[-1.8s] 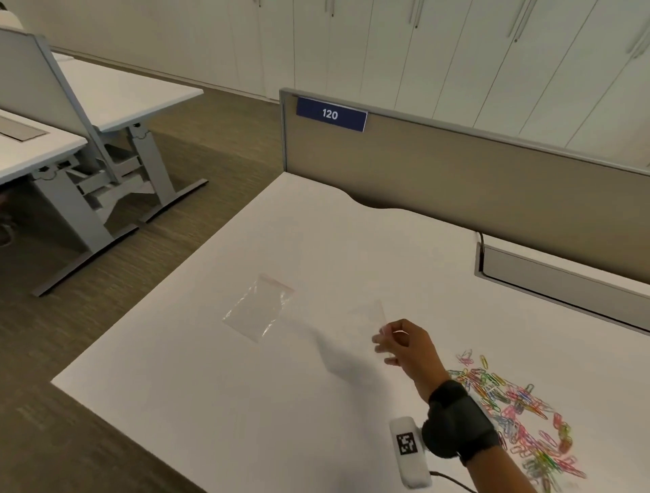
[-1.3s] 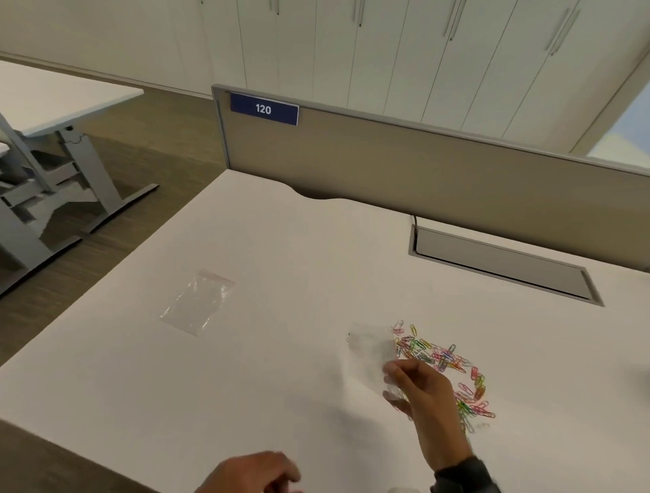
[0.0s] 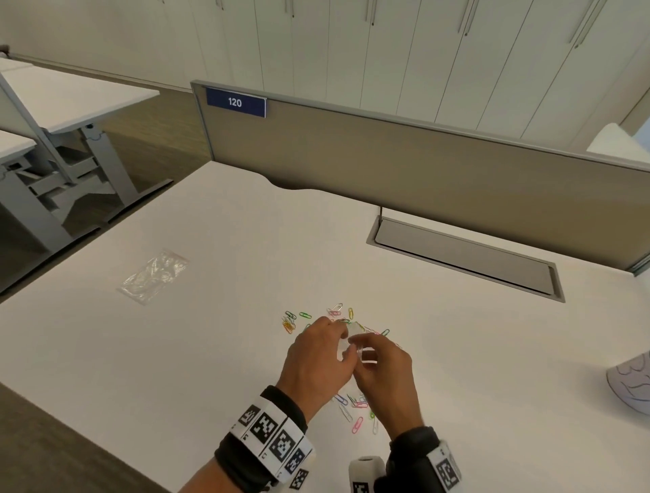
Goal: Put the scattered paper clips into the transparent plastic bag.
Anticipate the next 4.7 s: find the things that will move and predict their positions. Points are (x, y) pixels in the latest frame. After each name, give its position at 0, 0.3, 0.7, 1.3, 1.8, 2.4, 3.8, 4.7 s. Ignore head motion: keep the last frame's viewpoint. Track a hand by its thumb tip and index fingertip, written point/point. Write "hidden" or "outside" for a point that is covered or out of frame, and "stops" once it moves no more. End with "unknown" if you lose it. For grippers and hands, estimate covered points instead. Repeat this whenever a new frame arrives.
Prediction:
bunch of colorful paper clips: (340, 356) (340, 356) (340, 356) (340, 356) (347, 370) (351, 366) (354, 376) (355, 368)
left hand: (356, 341)/(350, 324) (333, 326)/(335, 310) (337, 338)/(347, 320) (340, 343)/(339, 339) (341, 340)/(339, 339) (342, 339)/(341, 338) (337, 343)/(338, 342) (341, 342)/(342, 336)
right hand: (349, 352)/(346, 338) (343, 348)/(339, 333) (346, 352)/(361, 345) (353, 379)/(366, 339) (368, 355)/(365, 353) (362, 336)/(359, 331) (365, 390)/(368, 367) (372, 355)/(369, 343)

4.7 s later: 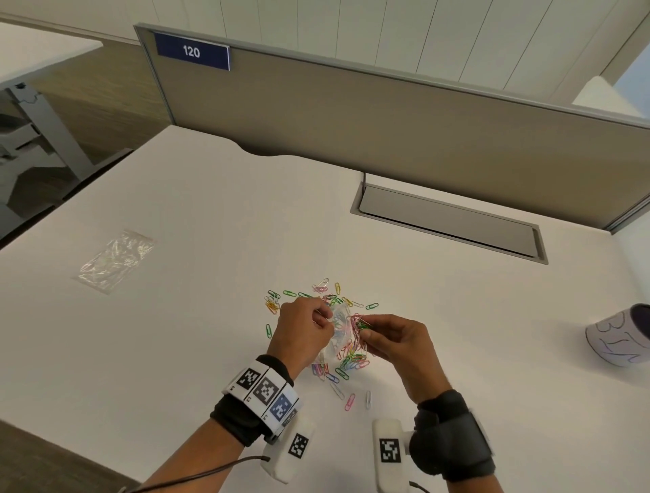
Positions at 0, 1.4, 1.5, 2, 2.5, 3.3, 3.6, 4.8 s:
right hand: (364, 334)/(360, 322) (357, 372)/(365, 340) (349, 370)/(355, 329) (351, 349)/(349, 343) (371, 335)/(369, 330) (350, 326)/(337, 314) (360, 349)/(368, 318) (358, 343)/(355, 342)

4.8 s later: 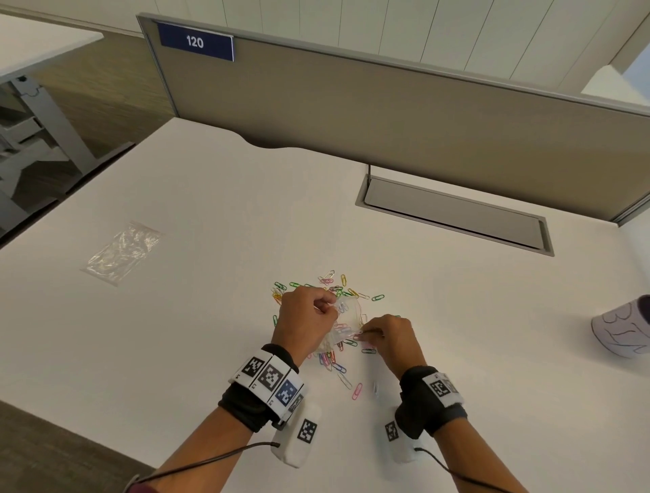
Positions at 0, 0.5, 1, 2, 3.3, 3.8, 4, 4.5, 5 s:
transparent plastic zip bag: (345, 318) (348, 320) (343, 336) (314, 304) (342, 319) (349, 319) (347, 326) (344, 318) (339, 317)
bunch of colorful paper clips: (343, 341) (353, 339) (345, 339) (327, 333) (354, 342) stops
left hand: (331, 307)/(335, 298) (331, 309)/(336, 305) (340, 313)/(341, 307) (298, 293)/(302, 290) (349, 321)/(333, 314) (341, 318)/(339, 311) (340, 318)/(342, 320) (331, 319)/(328, 316) (321, 315)/(336, 310)
right hand: (365, 333)/(362, 333) (375, 330)/(371, 324) (353, 319)/(354, 320) (330, 342)/(339, 307) (363, 326)/(363, 322) (361, 337)/(362, 335) (352, 330)/(353, 331) (375, 312)/(371, 303) (348, 364)/(355, 320)

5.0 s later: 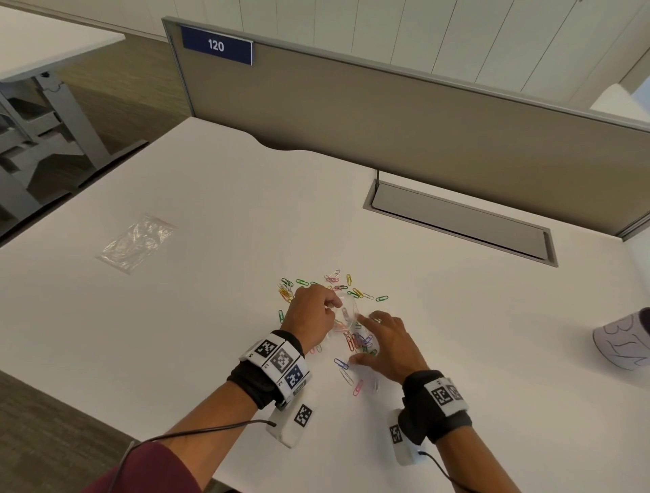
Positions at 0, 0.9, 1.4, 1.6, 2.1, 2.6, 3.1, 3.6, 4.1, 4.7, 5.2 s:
transparent plastic zip bag: (343, 313) (340, 311) (336, 315) (338, 309) (331, 306) (294, 289) (250, 276) (287, 283) (311, 292) (314, 294) (315, 300)
bunch of colorful paper clips: (355, 342) (356, 341) (348, 340) (348, 340) (348, 340) (326, 322) (321, 294) (336, 306) (331, 322) (334, 325) (331, 327)
left hand: (326, 310)/(341, 307) (325, 307)/(332, 298) (328, 304)/(332, 294) (325, 303)/(326, 292) (316, 300)/(318, 291) (275, 283)/(281, 274) (236, 273)/(242, 262) (272, 274)/(278, 267) (296, 286)/(300, 280) (302, 287)/(304, 281) (311, 290)/(313, 284)
right hand: (350, 360)/(358, 319) (375, 330)/(373, 324) (341, 309)/(341, 300) (349, 298)/(346, 293) (371, 396)/(389, 358) (336, 331)/(344, 316) (281, 318)/(279, 287) (298, 344)/(288, 316) (324, 336)/(322, 313) (348, 320)/(343, 315) (325, 305)/(324, 301)

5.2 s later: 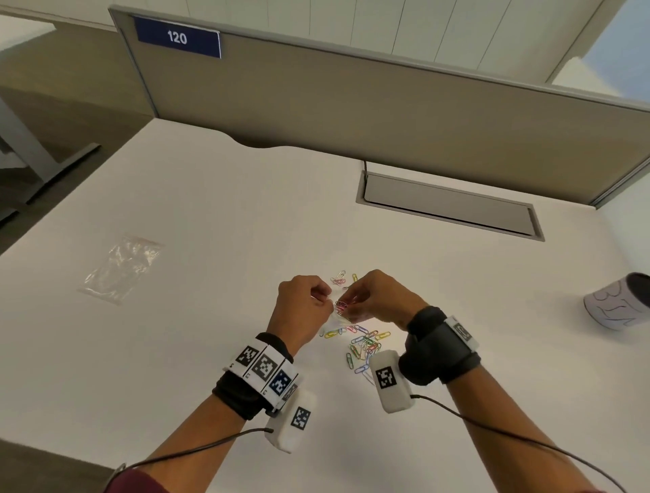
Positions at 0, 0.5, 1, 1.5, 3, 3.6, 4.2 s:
transparent plastic zip bag: (334, 310) (312, 310) (303, 292) (316, 284) (318, 286) (298, 276) (297, 275)
bunch of colorful paper clips: (357, 337) (345, 333) (341, 327) (336, 318) (337, 325) (337, 325) (340, 306)
left hand: (329, 300)/(329, 293) (307, 290)/(309, 284) (291, 282)/(293, 274) (304, 273)/(307, 267) (306, 274)/(310, 269) (288, 263)/(290, 258) (285, 263)/(287, 258)
right hand: (344, 314)/(342, 309) (335, 284)/(324, 283) (349, 362)/(369, 333) (332, 333)/(328, 308) (342, 270)/(338, 265) (362, 378)/(376, 357) (327, 325)/(325, 316)

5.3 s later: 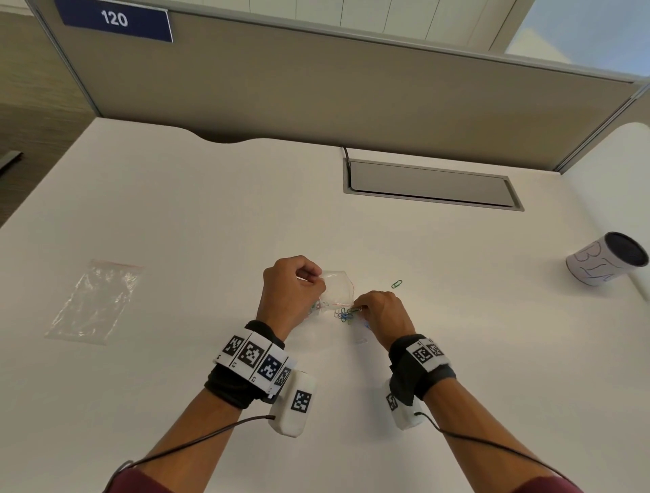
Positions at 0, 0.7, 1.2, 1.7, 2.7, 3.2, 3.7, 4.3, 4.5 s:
bunch of colorful paper clips: (348, 313) (357, 313) (363, 318) (351, 308) (359, 320) (371, 321) (361, 315) (371, 328) (371, 328)
right hand: (366, 308)/(357, 307) (339, 280)/(336, 284) (398, 276)/(383, 268) (349, 323)/(348, 302) (363, 321)/(358, 322) (376, 306)/(372, 303) (342, 281)/(342, 282) (354, 281)/(337, 275) (366, 288)/(365, 274)

